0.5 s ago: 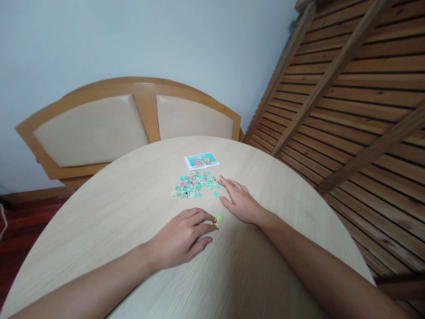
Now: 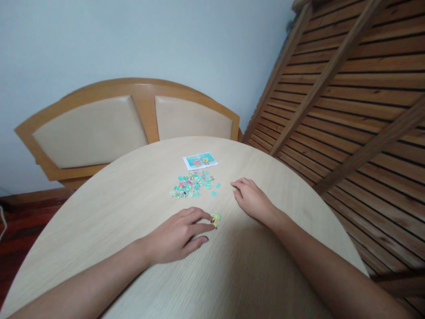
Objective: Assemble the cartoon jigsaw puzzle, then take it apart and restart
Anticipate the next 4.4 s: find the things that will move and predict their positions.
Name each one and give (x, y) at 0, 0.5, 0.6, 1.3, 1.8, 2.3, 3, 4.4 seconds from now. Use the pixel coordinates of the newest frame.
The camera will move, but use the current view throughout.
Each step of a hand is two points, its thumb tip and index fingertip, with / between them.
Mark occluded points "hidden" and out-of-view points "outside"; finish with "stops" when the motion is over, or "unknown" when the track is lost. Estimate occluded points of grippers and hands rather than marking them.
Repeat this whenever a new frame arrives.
teal and yellow puzzle piece: (234, 187) (230, 209) (229, 214) (227, 221) (223, 223) (221, 223) (220, 223) hidden
left hand: (206, 239)/(218, 231) (207, 240)/(220, 230) (207, 240)/(220, 230) (206, 240)/(220, 229) (206, 241)/(220, 229) (206, 241)/(221, 229) (206, 241)/(221, 229) (176, 203)/(181, 203)

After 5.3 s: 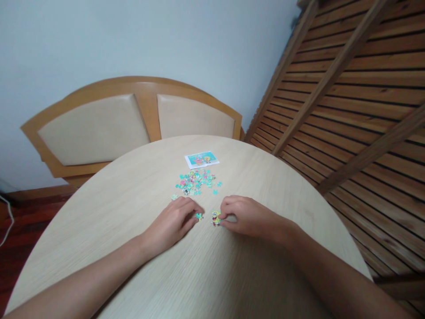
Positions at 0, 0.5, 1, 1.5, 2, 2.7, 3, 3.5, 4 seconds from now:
left hand: (197, 216)/(203, 216) (204, 220)/(209, 216) (205, 221)/(207, 223) (206, 223)/(205, 223) (206, 225)/(209, 223) (201, 215)/(200, 200) (201, 215)/(200, 202) (194, 201)/(191, 188) (186, 191)/(188, 176)
right hand: (222, 223)/(220, 224) (215, 226)/(213, 226) (215, 226)/(213, 226) (215, 226)/(213, 226) (215, 217)/(211, 214) (216, 203)/(215, 183) (217, 203)/(215, 186) (214, 203)/(213, 178) (212, 200)/(208, 182)

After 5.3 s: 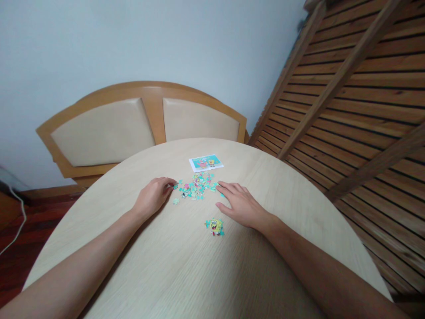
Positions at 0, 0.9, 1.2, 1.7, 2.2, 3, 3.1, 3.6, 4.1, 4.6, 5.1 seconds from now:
yellow cartoon puzzle section: (216, 227) (216, 227) (216, 227) (216, 228) (209, 219) (210, 219) (209, 220) (215, 222) (216, 223) (216, 222) (215, 218)
teal and yellow puzzle piece: (221, 233) (221, 233) (221, 233) (220, 233) (214, 224) hidden hidden hidden hidden hidden hidden
teal puzzle piece: hidden (191, 196) (208, 216) (226, 203) (218, 215) (216, 219) (216, 219) (223, 225) (224, 227) (224, 225) (223, 221)
left hand: (172, 187)/(175, 185) (192, 201)/(193, 197) (210, 219)/(207, 215) (213, 247)/(223, 239) (203, 238)/(214, 229) (201, 243)/(216, 228) (201, 243)/(216, 228) (205, 244)/(219, 231) (205, 247)/(220, 233) (206, 247)/(221, 232) (206, 239)/(217, 225)
right hand: (218, 204)/(215, 188) (217, 211)/(212, 204) (209, 220)/(202, 213) (227, 201)/(225, 200) (219, 212)/(217, 214) (220, 218)/(217, 220) (220, 218)/(217, 220) (222, 196)/(220, 183) (218, 206)/(211, 193) (222, 195)/(219, 187) (227, 192)/(222, 190)

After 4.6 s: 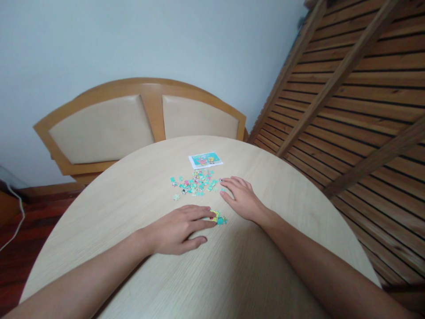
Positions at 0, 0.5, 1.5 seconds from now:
yellow cartoon puzzle section: (216, 218) (215, 214) (209, 211)
dark-spotted puzzle piece: (220, 181) (224, 184) (213, 207)
left hand: (206, 242)/(220, 227) (205, 234)/(216, 221) (204, 217)/(205, 220)
right hand: (221, 192)/(219, 184) (226, 189)/(221, 187) (212, 210)/(215, 211)

